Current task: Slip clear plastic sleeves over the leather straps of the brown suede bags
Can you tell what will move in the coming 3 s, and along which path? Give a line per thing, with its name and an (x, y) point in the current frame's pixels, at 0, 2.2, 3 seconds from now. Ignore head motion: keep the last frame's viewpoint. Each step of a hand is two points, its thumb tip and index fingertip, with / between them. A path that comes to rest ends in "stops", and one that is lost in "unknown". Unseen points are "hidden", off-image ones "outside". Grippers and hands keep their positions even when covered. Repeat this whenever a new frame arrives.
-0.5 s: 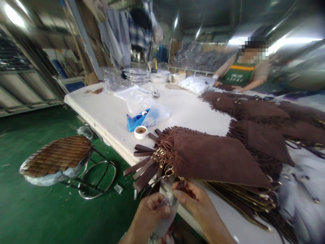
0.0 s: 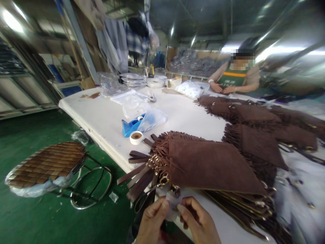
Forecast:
short clear plastic sleeve: (172, 205) (176, 195) (177, 193)
left hand: (168, 202)/(175, 206) (173, 191)/(175, 196) (173, 197)/(175, 193)

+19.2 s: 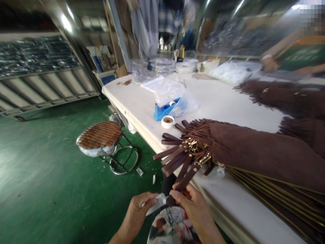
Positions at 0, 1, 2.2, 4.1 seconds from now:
long clear plastic sleeve: (155, 205) (164, 210) (177, 197) (202, 176)
brown leather bag strap: (183, 184) (188, 182) (191, 180) (201, 178)
left hand: (158, 199)/(161, 200) (168, 204)/(170, 203) (180, 195)/(178, 199) (206, 159)/(208, 159)
right hand: (173, 190)/(174, 188) (178, 189)/(177, 186) (205, 172)/(199, 174) (211, 172)/(208, 168)

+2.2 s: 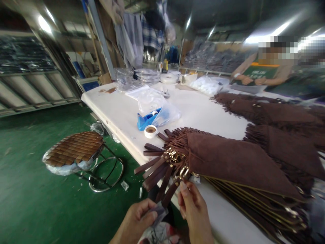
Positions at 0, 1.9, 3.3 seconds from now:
long clear plastic sleeve: (156, 216) (180, 189) (179, 196)
brown leather bag strap: (170, 194) (180, 190) (178, 198)
left hand: (159, 213)/(158, 216) (184, 170)/(186, 170) (184, 177)/(178, 180)
right hand: (182, 184)/(179, 186) (188, 183)/(187, 179) (188, 185)/(188, 187)

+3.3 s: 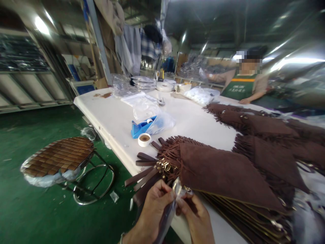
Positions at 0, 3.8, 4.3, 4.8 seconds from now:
long clear plastic sleeve: (170, 211) hidden (166, 214) (161, 211)
brown leather bag strap: (169, 213) hidden (165, 216) (160, 213)

